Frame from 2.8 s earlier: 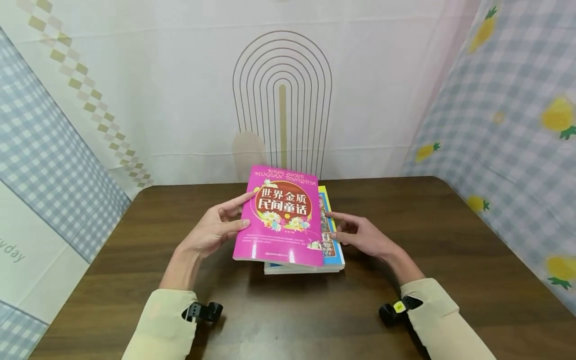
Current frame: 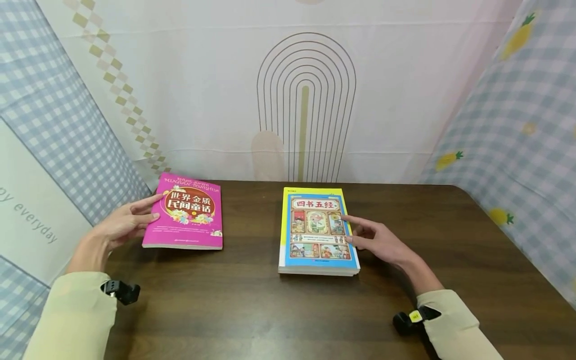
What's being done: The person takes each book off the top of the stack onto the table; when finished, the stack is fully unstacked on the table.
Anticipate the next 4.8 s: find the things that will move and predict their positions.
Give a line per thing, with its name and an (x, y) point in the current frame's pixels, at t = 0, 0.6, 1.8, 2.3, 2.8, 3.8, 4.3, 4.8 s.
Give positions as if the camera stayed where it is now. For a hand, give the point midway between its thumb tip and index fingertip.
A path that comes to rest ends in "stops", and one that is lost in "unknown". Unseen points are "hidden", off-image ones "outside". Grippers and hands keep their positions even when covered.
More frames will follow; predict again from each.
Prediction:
magenta book: (186, 210) (181, 220) (173, 219) stops
left hand: (165, 203) (157, 213) (149, 216) (162, 203) (239, 205) (297, 222) (301, 224) (301, 225)

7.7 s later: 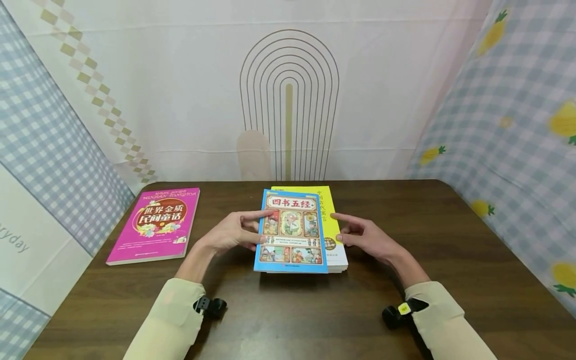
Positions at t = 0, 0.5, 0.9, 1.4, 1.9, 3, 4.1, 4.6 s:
small blue illustrated book: (291, 229) (289, 224) (285, 220) (278, 211) (266, 206) (230, 217) (230, 224) (230, 224)
left hand: (273, 225) (269, 220) (266, 216) (257, 208) (244, 201) (210, 211) (214, 220) (212, 219)

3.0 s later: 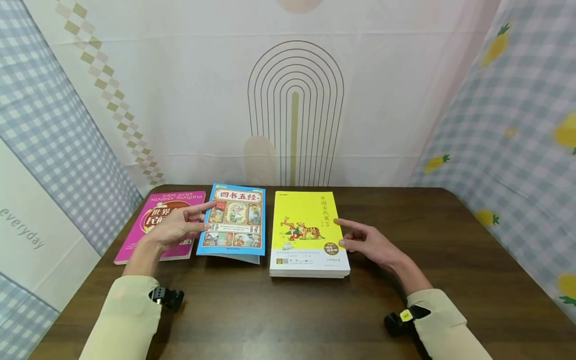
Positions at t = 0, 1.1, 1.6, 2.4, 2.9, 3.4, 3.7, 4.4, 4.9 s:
yellow book with tiger picture: (307, 229) (307, 229) (307, 229) (307, 229) (310, 230) (312, 231) (315, 232) (319, 234) (320, 235)
left hand: (215, 213) (218, 222) (217, 221) (252, 221) (271, 228) (277, 232) stops

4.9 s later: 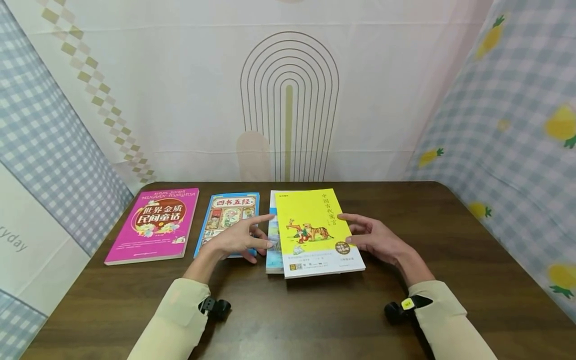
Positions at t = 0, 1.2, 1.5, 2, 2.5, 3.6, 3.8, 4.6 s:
yellow book with tiger picture: (317, 231) (326, 225) (344, 214) (366, 210) (380, 212) (376, 229) (376, 229) (371, 215)
right hand: (343, 228) (353, 217) (371, 209) (395, 204) (409, 207) (400, 223) (399, 224) (403, 218)

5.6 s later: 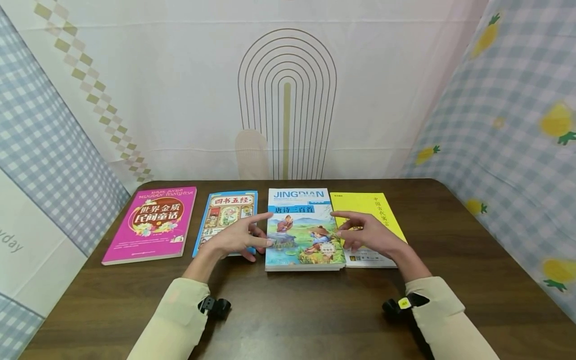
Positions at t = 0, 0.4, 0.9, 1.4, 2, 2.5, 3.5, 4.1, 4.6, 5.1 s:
white and blue JINGDIAN poetry book: (303, 226) (303, 226) (304, 227) (315, 230) (315, 231) (317, 230) (332, 224) (346, 216) (372, 207) (411, 207)
right hand: (335, 223) (329, 225) (330, 226) (339, 229) (339, 227) (342, 223) (357, 213) (372, 208) (400, 200) (442, 202)

